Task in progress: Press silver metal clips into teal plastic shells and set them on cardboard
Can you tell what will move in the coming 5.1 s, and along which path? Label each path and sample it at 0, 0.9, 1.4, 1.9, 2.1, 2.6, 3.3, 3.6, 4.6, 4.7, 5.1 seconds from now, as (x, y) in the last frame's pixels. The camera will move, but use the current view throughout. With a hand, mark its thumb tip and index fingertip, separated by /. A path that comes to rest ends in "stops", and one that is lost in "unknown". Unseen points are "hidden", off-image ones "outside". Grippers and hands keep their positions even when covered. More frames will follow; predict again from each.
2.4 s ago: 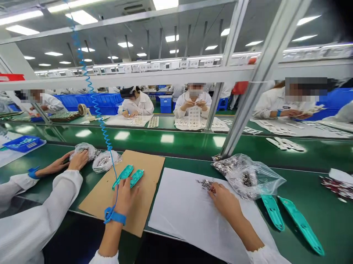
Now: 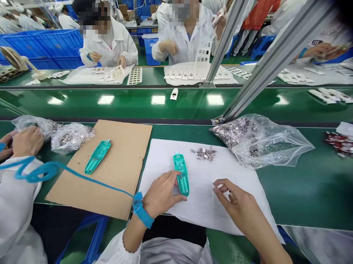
small silver metal clip: (214, 185) (192, 190) (186, 191) (184, 193) (185, 192) (190, 193) (190, 194) (189, 194) hidden hidden hidden
left hand: (185, 199)/(182, 177) (193, 199)/(182, 171) (191, 196)/(182, 172) (191, 198)/(183, 173) (191, 200)/(183, 174) (191, 198)/(183, 174) (191, 201)/(183, 176) (191, 200)/(183, 176) stops
right hand: (214, 189)/(213, 189) (196, 191)/(192, 190) (191, 196)/(184, 188) (188, 195)/(182, 192) (190, 196)/(184, 191) (194, 195)/(191, 196) (194, 196)/(193, 197) (196, 195)/(194, 198) (193, 193)/(196, 196) (194, 193)/(196, 196) (187, 196)/(192, 196)

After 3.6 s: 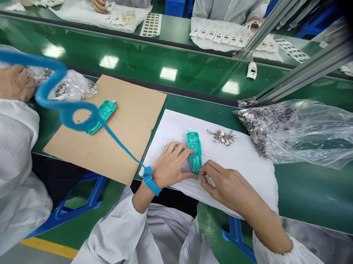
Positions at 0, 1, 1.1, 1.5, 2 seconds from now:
right hand: (206, 175)/(204, 177) (204, 173)/(205, 176) (204, 172)/(206, 176) (199, 175)/(204, 175) (234, 126)/(227, 151)

